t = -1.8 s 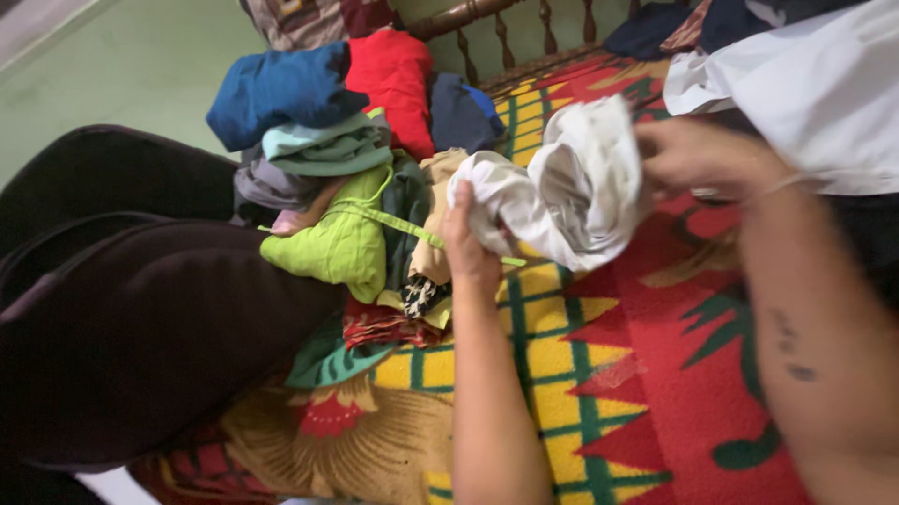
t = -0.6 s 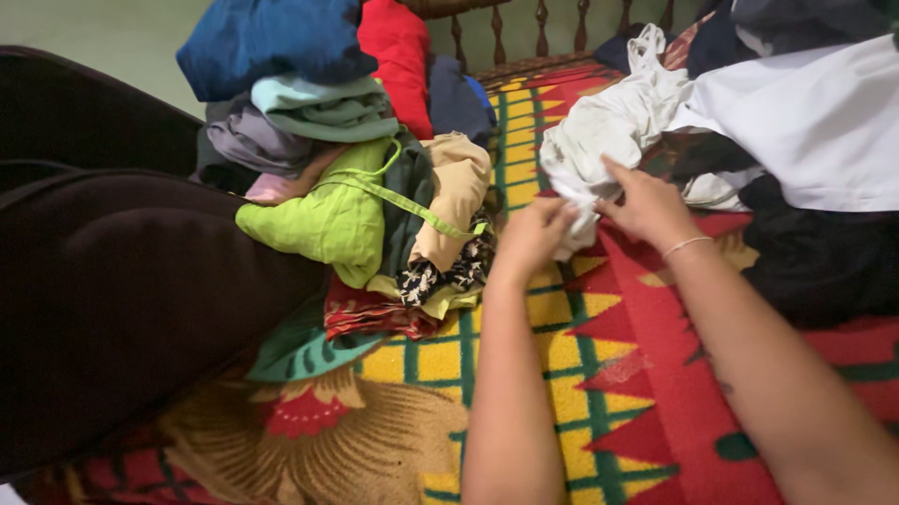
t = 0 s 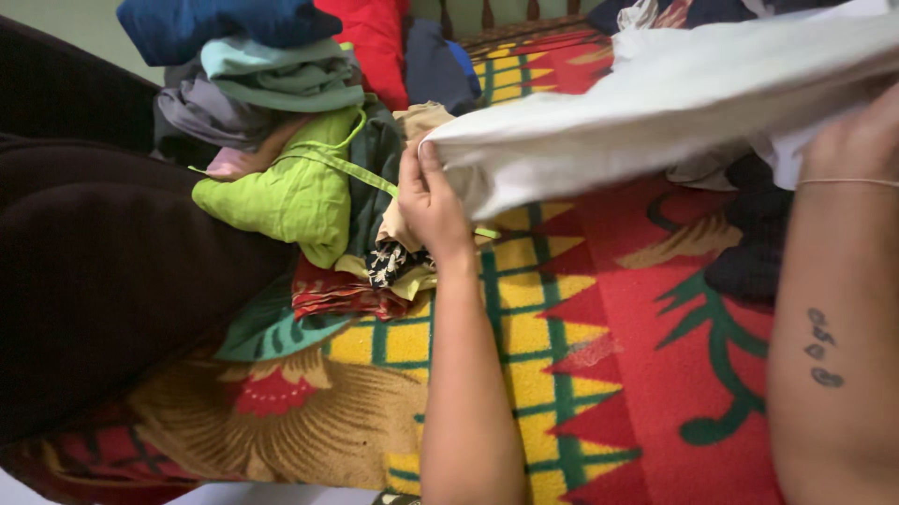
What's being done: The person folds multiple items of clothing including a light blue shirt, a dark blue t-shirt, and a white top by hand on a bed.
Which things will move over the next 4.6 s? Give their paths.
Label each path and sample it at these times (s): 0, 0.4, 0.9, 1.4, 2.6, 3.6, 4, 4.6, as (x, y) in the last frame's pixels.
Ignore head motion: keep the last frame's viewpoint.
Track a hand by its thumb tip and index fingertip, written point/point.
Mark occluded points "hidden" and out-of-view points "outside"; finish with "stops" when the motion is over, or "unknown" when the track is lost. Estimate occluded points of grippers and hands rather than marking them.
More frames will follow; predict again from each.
white sleeveless top: (660, 109) (633, 159) (595, 162) (596, 164) (570, 219) (590, 253) (593, 231) (622, 272)
left hand: (426, 145)/(436, 137) (409, 148)/(421, 138) (545, 222)/(519, 182) (573, 235)/(534, 178) (565, 190)/(528, 151) (635, 246)/(629, 238) (555, 176)/(546, 183) (542, 172)/(550, 177)

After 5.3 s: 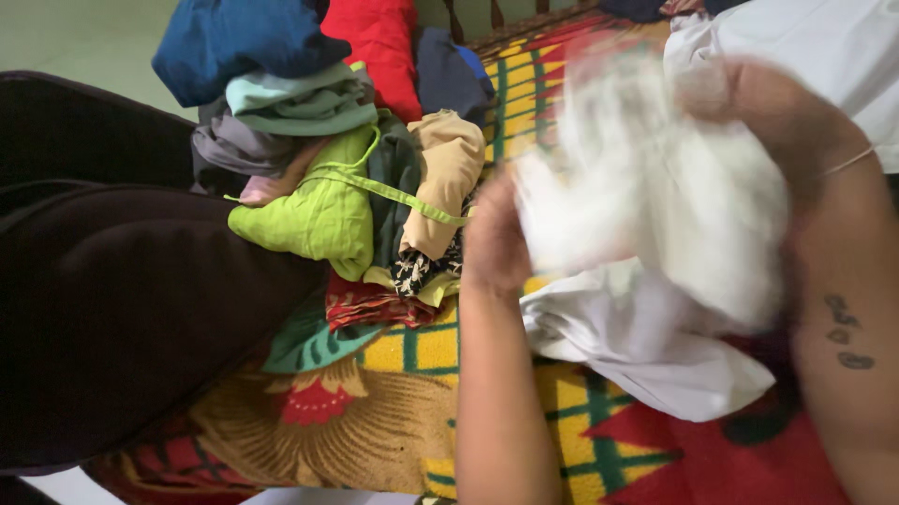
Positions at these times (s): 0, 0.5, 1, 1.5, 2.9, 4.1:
white sleeveless top: (649, 217) (606, 159) (610, 154) (628, 236) (663, 157) (597, 102)
left hand: (514, 177)/(546, 162) (578, 210)/(538, 179) (567, 225)/(542, 188) (545, 194)/(531, 194) (488, 151)/(474, 132) (518, 188)/(512, 177)
right hand: (674, 126)/(672, 116) (669, 113)/(669, 88) (621, 187)/(599, 134) (617, 142)/(646, 130) (617, 111)/(619, 93) (763, 27)/(742, 34)

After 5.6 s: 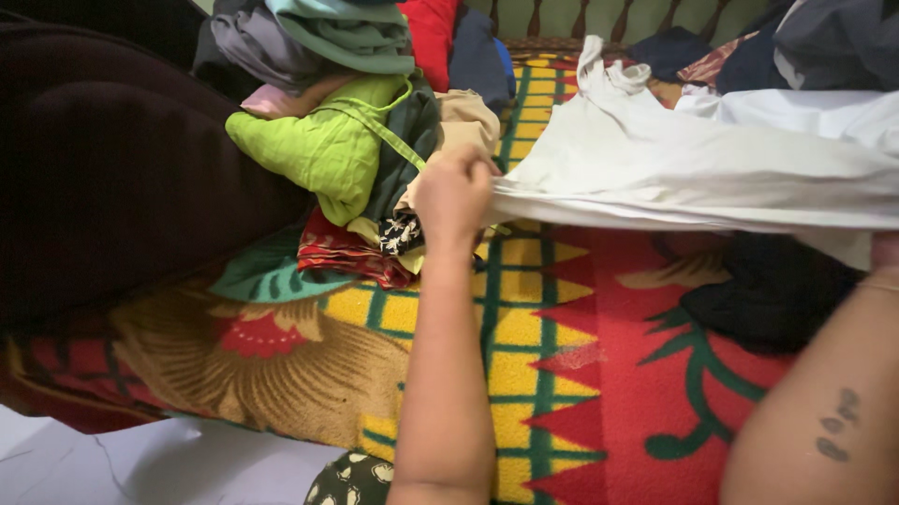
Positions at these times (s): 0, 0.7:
white sleeveless top: (660, 166) (608, 218)
left hand: (480, 161)/(493, 164) (545, 208)/(534, 186)
right hand: outside/(893, 138) (649, 211)/(664, 181)

